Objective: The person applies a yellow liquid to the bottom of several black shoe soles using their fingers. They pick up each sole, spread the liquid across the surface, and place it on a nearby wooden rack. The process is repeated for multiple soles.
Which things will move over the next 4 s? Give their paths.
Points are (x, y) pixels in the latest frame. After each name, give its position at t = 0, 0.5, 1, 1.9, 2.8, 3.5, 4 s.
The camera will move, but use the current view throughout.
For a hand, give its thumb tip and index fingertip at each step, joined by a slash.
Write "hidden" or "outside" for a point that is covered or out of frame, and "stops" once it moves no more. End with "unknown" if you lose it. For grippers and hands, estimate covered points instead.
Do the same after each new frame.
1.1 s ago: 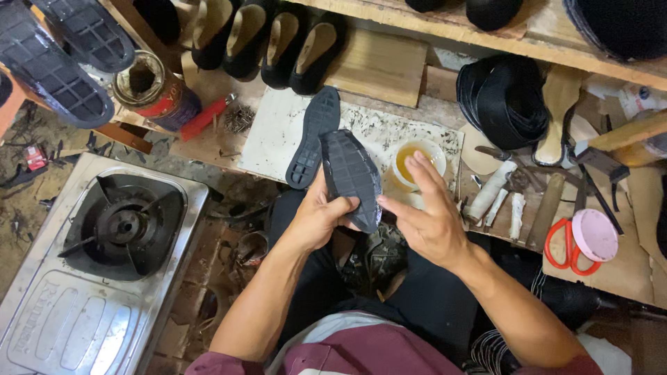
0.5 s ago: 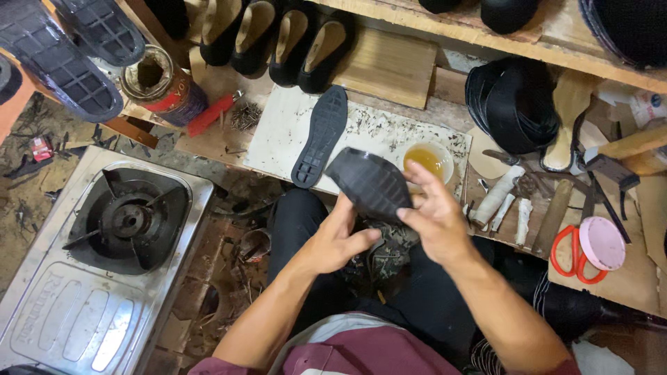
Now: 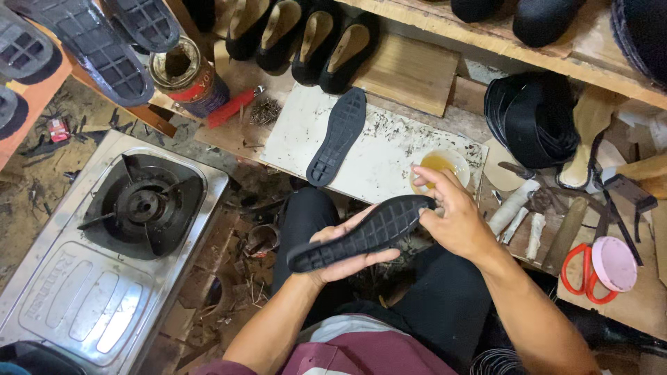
black rubber shoe sole: (363, 233) (352, 230) (360, 230) (348, 214) (329, 189) (300, 192) (266, 60)
left hand: (338, 227)/(385, 205) (320, 209)/(365, 194) (302, 207)/(372, 188) (289, 190)/(357, 168) (271, 171)/(327, 140) (248, 189)/(262, 147) (282, 208)/(298, 196)
right hand: (420, 210)/(415, 170) (418, 204)/(434, 179) (414, 217)/(398, 190) (351, 258)/(347, 233) (330, 264)/(322, 235) (318, 245)/(321, 198) (303, 94)/(296, 18)

